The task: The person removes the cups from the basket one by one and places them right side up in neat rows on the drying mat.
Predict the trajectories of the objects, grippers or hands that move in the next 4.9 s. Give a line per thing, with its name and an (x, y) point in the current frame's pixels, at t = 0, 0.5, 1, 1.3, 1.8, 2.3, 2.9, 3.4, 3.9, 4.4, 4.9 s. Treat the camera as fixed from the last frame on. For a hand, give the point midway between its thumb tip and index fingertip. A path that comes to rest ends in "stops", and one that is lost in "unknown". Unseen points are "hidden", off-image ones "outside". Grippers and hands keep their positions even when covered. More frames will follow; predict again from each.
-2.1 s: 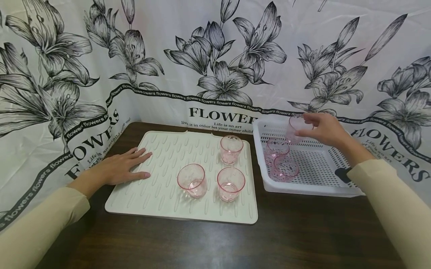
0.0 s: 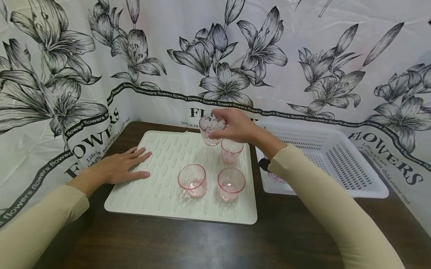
pink clear cup: (212, 129) (204, 137) (204, 143) (203, 144) (202, 144) (207, 145) stops
right hand: (205, 123) (196, 131) (195, 136) unknown

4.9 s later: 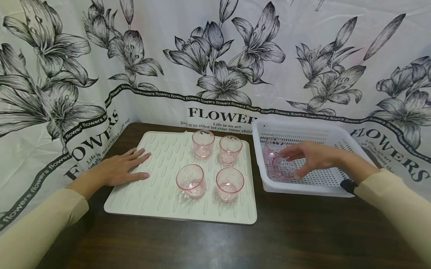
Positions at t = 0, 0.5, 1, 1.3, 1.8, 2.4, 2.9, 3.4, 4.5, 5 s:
pink clear cup: (284, 168) (283, 168) (284, 165) (284, 158) (279, 140) (245, 128) (209, 130) (173, 147) (156, 177) (157, 175)
right hand: (283, 167) (280, 169) (281, 165) (284, 154) (278, 135) (246, 123) (207, 125) (167, 145) (148, 173) (156, 157)

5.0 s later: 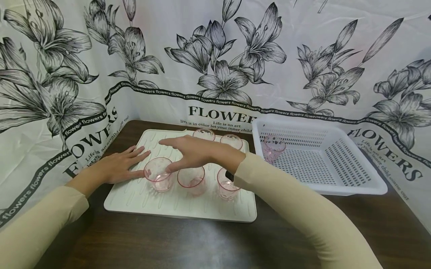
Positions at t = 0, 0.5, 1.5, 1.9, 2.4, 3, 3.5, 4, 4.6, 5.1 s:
pink clear cup: (273, 148) (273, 148) (273, 148) (278, 148) (277, 148) (276, 139) (270, 123) (247, 120) (205, 120) (183, 126)
right hand: (157, 155) (217, 125) (272, 142) (271, 144) (271, 144) (274, 135) (269, 116) (244, 112) (205, 112) (182, 120)

